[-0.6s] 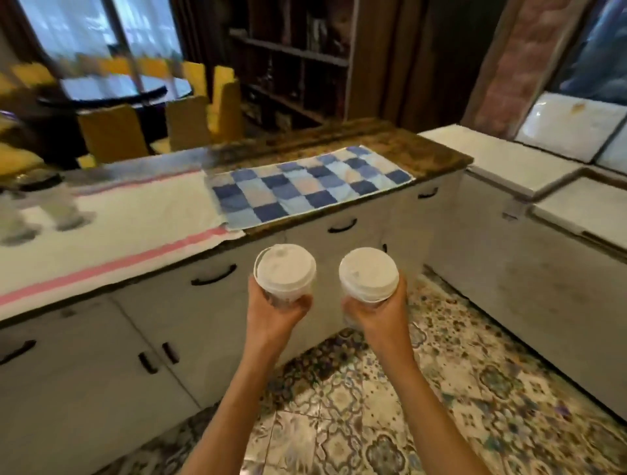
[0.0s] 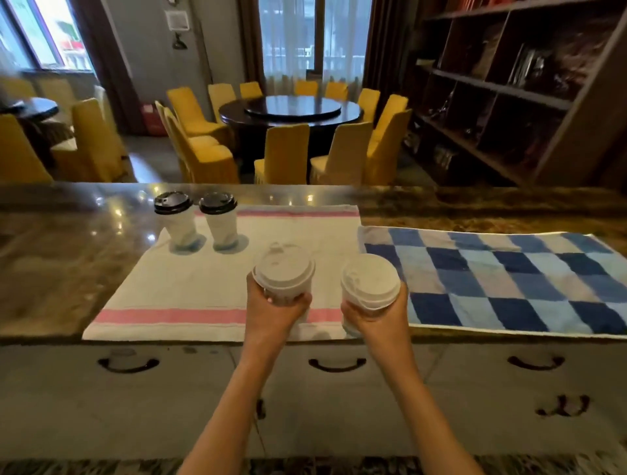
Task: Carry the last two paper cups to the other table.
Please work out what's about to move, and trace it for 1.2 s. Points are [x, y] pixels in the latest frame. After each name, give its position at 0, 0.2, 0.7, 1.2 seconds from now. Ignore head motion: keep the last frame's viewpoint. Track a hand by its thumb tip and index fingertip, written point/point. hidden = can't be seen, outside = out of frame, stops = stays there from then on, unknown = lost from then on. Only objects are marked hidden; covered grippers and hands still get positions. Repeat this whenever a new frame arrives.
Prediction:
paper cup with white lid: [284, 275] [268, 232] [268, 210] [271, 214]
paper cup with white lid: [369, 286] [332, 242] [315, 206] [315, 213]
left hand: [310, 295]/[270, 260] [289, 251]/[258, 221] [285, 222]/[257, 204] [288, 227]/[260, 206]
right hand: [338, 306]/[380, 269] [310, 253]/[341, 232] [299, 215]/[321, 202] [299, 221]/[321, 208]

